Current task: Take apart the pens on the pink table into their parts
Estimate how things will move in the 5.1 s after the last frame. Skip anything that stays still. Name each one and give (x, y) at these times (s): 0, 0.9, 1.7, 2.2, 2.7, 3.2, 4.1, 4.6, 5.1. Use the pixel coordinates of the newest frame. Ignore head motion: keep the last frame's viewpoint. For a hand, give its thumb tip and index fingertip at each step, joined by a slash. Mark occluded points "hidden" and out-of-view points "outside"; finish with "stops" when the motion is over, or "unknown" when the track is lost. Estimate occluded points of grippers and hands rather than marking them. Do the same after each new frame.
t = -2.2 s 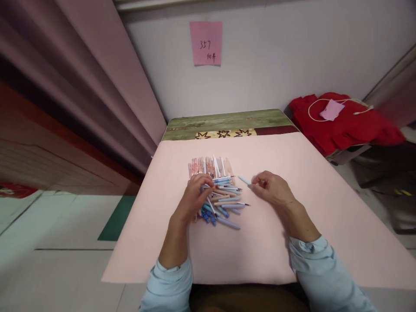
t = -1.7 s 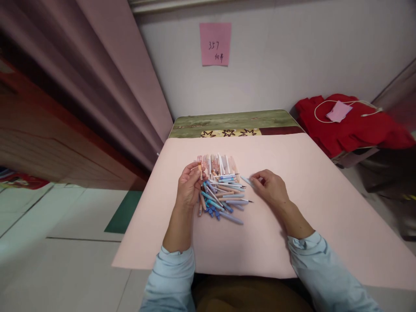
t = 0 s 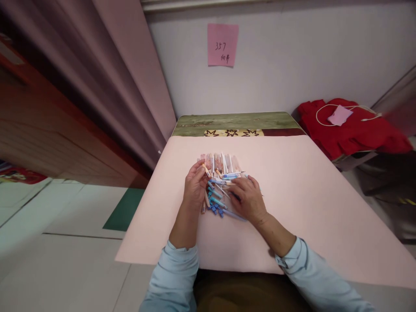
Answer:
short peach pen section: (206, 170) (207, 170) (208, 171) (208, 171) (208, 171) (205, 170) (207, 170) (216, 161) (222, 159)
left hand: (206, 168)/(203, 161) (208, 168)/(205, 162) (209, 169)/(206, 162) (209, 169)/(206, 162) (209, 169)/(206, 162) (205, 168)/(202, 161) (208, 168)/(204, 161) (216, 159)/(211, 156) (222, 159)/(218, 157)
right hand: (232, 193)/(227, 190) (229, 200)/(226, 200) (231, 193)/(227, 193) (227, 201)/(226, 203) (222, 199)/(220, 200) (219, 201)/(219, 199) (228, 193)/(225, 192) (245, 169)/(242, 165) (239, 160)/(238, 158)

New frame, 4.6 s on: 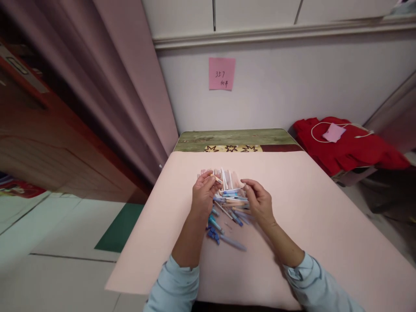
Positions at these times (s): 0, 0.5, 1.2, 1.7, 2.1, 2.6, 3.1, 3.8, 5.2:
short peach pen section: (216, 179) (222, 177) (226, 180) (229, 182) (226, 181) (230, 184) (231, 183) (235, 182) (207, 176)
left hand: (216, 177)/(212, 173) (223, 177)/(219, 175) (225, 181)/(221, 177) (228, 182)/(225, 178) (223, 182)/(221, 178) (229, 184)/(227, 182) (226, 183)/(226, 181) (233, 186)/(228, 179) (201, 177)/(204, 176)
right hand: (246, 187)/(242, 182) (240, 178)/(238, 176) (238, 183)/(237, 181) (236, 184)/(237, 182) (239, 183)/(238, 182) (234, 188)/(233, 185) (234, 192)/(236, 179) (239, 185)/(239, 181) (229, 220)/(228, 222)

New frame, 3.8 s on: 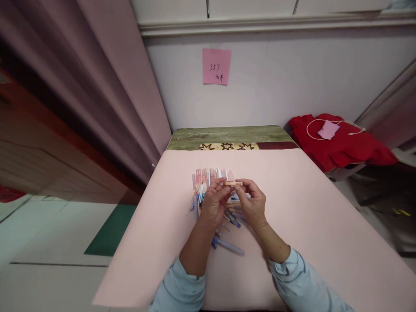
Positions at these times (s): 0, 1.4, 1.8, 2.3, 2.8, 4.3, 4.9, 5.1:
short peach pen section: (232, 184) (203, 177) (206, 179) (213, 180) (224, 182) (198, 176) (192, 175) (194, 176)
left hand: (230, 188)/(225, 180) (196, 178)/(199, 178) (201, 179)/(204, 179) (208, 181)/(210, 179) (219, 183)/(222, 182) (193, 179)/(195, 177) (189, 180)/(190, 177) (190, 180)/(191, 177)
right hand: (237, 186)/(237, 183) (227, 223)/(226, 225) (225, 226)/(226, 224) (226, 202)/(228, 204) (242, 183)/(240, 185) (226, 206)/(225, 210) (228, 202)/(226, 204) (227, 207)/(227, 210)

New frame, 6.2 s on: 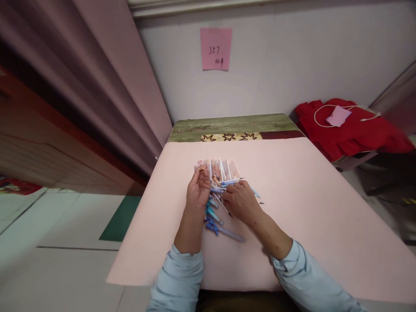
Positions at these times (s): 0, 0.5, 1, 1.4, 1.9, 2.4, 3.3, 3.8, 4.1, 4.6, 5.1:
short peach pen section: (202, 168) (209, 169) (221, 173) (224, 175) stops
left hand: (199, 170)/(200, 168) (206, 171)/(207, 169) (219, 171)/(220, 171) (220, 172)/(221, 172) (223, 172)/(224, 174) (223, 172)/(224, 173) (222, 174)/(224, 174) (222, 174)/(224, 174) (220, 176)/(222, 173) stops
right hand: (224, 197)/(226, 203) (231, 184)/(230, 185) (236, 178)/(238, 173) (236, 179)/(239, 175) (233, 181)/(237, 176) (234, 180)/(235, 180) (234, 183)/(236, 185) stops

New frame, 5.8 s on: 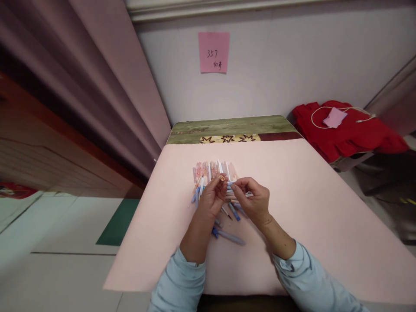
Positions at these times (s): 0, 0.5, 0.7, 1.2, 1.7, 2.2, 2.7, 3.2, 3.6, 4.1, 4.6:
right hand: (234, 186)/(235, 187) (234, 186)/(235, 188) (234, 186)/(236, 188) (233, 187)/(235, 190) (227, 206)/(227, 207) (235, 177)/(228, 187) (230, 184)/(229, 183) (231, 184)/(231, 181) (232, 182)/(232, 182) (237, 178)/(237, 176) (238, 179)/(236, 176)

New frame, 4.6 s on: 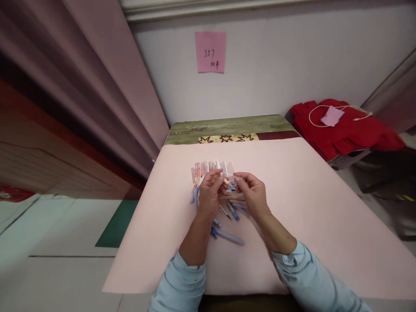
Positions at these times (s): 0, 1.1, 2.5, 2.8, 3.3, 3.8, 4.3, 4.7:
short peach pen section: (225, 180) (226, 182) (218, 178) (219, 179) (226, 182) (214, 175) (215, 176) (220, 178)
left hand: (224, 177)/(222, 171) (224, 177)/(222, 178) (216, 175)/(212, 173) (218, 175)/(215, 176) (225, 178)/(222, 178) (212, 172)/(210, 175) (212, 172)/(210, 174) (216, 173)/(215, 174)
right hand: (237, 179)/(235, 176) (235, 181)/(235, 177) (229, 198)/(224, 199) (234, 181)/(232, 180) (234, 181)/(232, 181) (240, 180)/(238, 181) (234, 183)/(233, 185) (233, 184)/(232, 186)

